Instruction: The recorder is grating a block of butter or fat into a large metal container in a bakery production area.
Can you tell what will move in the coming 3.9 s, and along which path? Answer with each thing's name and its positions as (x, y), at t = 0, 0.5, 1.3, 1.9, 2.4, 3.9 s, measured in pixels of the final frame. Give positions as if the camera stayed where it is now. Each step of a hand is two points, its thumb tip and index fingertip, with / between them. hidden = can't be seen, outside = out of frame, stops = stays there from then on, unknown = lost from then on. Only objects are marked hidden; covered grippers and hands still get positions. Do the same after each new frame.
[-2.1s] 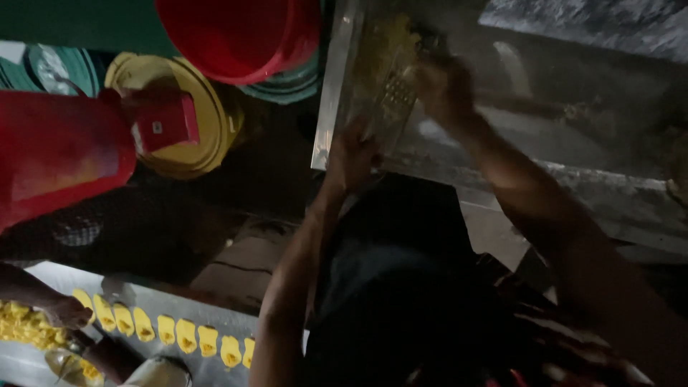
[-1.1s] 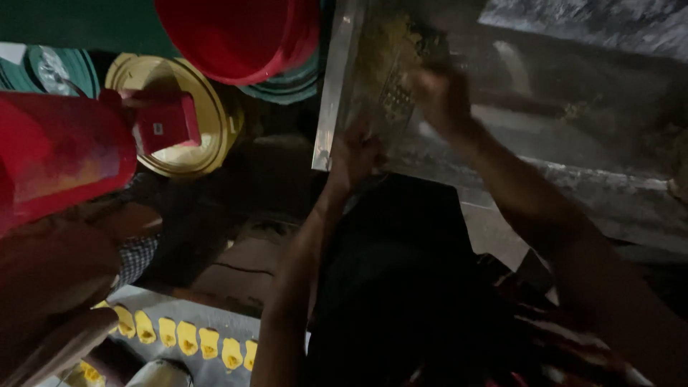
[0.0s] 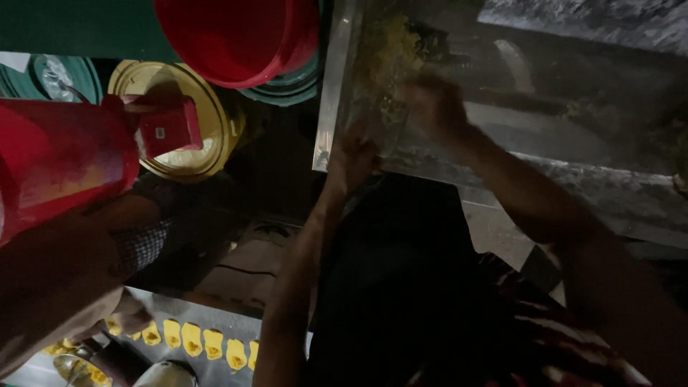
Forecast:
metal hand grater: (391, 105) (390, 107) (392, 104) (392, 106) (395, 106) (362, 95)
pale yellow butter block: (402, 95) (396, 100) (407, 82) (410, 88) (407, 84) (426, 75)
left hand: (377, 143)/(376, 123) (375, 144)/(370, 117) (372, 140)/(369, 112) (375, 141)/(373, 113) (377, 142)/(370, 115) (355, 136)/(343, 110)
right hand: (405, 96)/(402, 89) (403, 89)/(404, 81) (407, 83)/(409, 71) (403, 86)/(406, 79) (413, 75)/(415, 69) (409, 90)/(409, 81)

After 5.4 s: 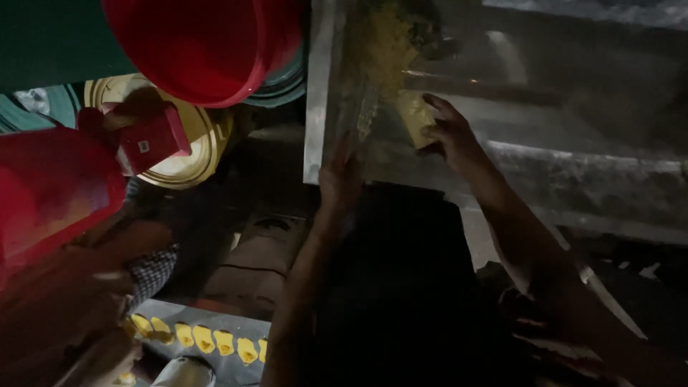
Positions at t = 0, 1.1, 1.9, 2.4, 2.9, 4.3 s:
metal hand grater: (363, 113) (362, 113) (380, 106) (384, 109) (376, 110) (365, 117)
pale yellow butter block: (416, 117) (389, 115) (403, 113) (404, 115) (400, 117) (391, 114)
left hand: (359, 159)/(347, 135) (348, 159)/(349, 132) (361, 156)/(359, 128) (373, 152)/(375, 128) (368, 158)/(366, 134) (357, 155)/(359, 129)
right hand: (422, 123)/(423, 101) (390, 114)/(406, 100) (399, 114)/(408, 90) (406, 110)/(412, 94) (400, 108)/(407, 96) (383, 110)/(389, 95)

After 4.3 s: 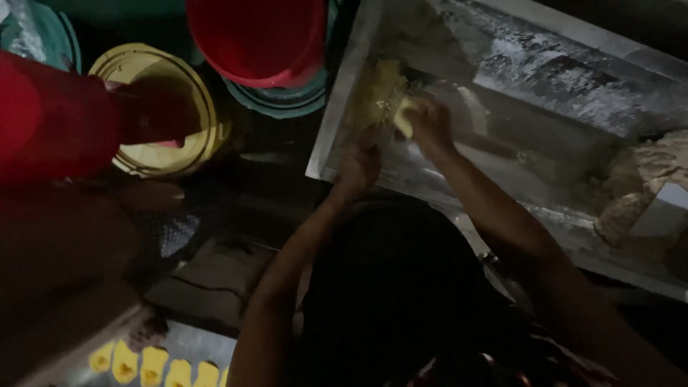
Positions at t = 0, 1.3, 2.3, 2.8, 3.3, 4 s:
metal hand grater: (387, 111) (412, 105) (403, 104) (398, 106) (406, 108) (396, 107)
pale yellow butter block: (405, 116) (423, 107) (419, 108) (412, 117) (426, 106) (417, 113)
left hand: (376, 140)/(377, 125) (399, 150)/(390, 128) (384, 148)/(379, 128) (380, 148)/(377, 129) (389, 145)/(381, 125) (385, 151)/(381, 131)
right hand: (402, 109)/(405, 102) (413, 103)/(415, 100) (413, 96)/(416, 96) (410, 100)/(411, 107) (423, 89)/(430, 85) (423, 100)/(422, 90)

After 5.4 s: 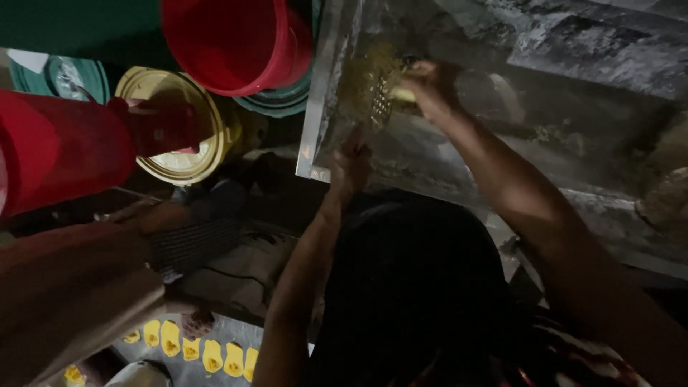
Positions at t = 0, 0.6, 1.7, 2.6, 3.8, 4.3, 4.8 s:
pale yellow butter block: (404, 90) (408, 89) (400, 111) (406, 86) (390, 105) (407, 101) (391, 119)
left hand: (360, 144)/(359, 126) (369, 153)/(363, 132) (369, 150)/(363, 126) (369, 147)/(363, 126) (370, 139)/(371, 130) (372, 147)/(366, 126) (374, 150)/(370, 131)
right hand: (393, 86)/(401, 75) (395, 85)/(400, 80) (397, 112)/(408, 95) (395, 88)/(412, 81) (384, 98)/(395, 92) (396, 100)/(405, 86) (394, 104)/(406, 92)

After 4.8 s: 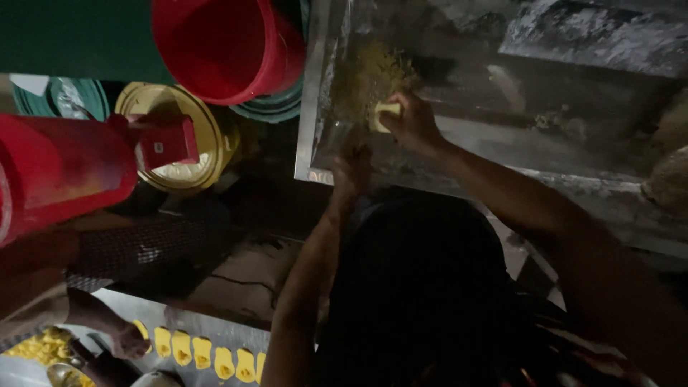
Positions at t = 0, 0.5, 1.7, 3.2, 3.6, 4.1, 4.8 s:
pale yellow butter block: (385, 116) (402, 84) (390, 78) (378, 106) (396, 82) (377, 109) (378, 114)
left hand: (369, 148)/(364, 130) (368, 150)/(362, 130) (363, 141)/(354, 122) (367, 150)/(360, 130) (369, 148)/(359, 128) (360, 152)/(350, 126) (351, 151)/(356, 142)
right hand: (387, 101)/(398, 88) (390, 80)/(395, 76) (376, 79)/(389, 57) (378, 87)/(388, 85) (392, 83)/(400, 64) (389, 104)/(382, 90) (408, 106)/(392, 90)

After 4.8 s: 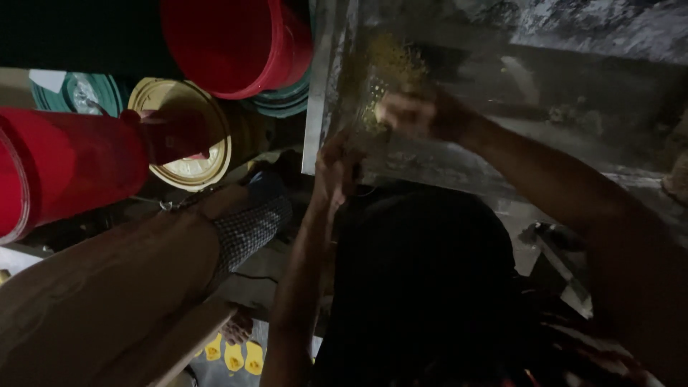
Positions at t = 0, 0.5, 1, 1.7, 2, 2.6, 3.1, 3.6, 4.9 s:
pale yellow butter block: (383, 111) (379, 111) (391, 84) (379, 104) (379, 105) (398, 90) (397, 98) (391, 107) (400, 87)
left hand: (355, 148)/(360, 138) (362, 149)/(357, 126) (362, 148)/(356, 132) (356, 146)/(355, 127) (360, 151)/(354, 131) (355, 149)/(345, 125) (360, 146)/(357, 124) (362, 146)/(361, 126) (367, 150)/(365, 126)
right hand: (413, 102)/(397, 85) (396, 115)/(385, 102) (397, 98)/(383, 91) (393, 109)/(381, 103) (389, 105)/(374, 98) (395, 86)/(397, 71) (388, 96)/(396, 86) (389, 90)/(398, 82) (394, 88)/(399, 90)

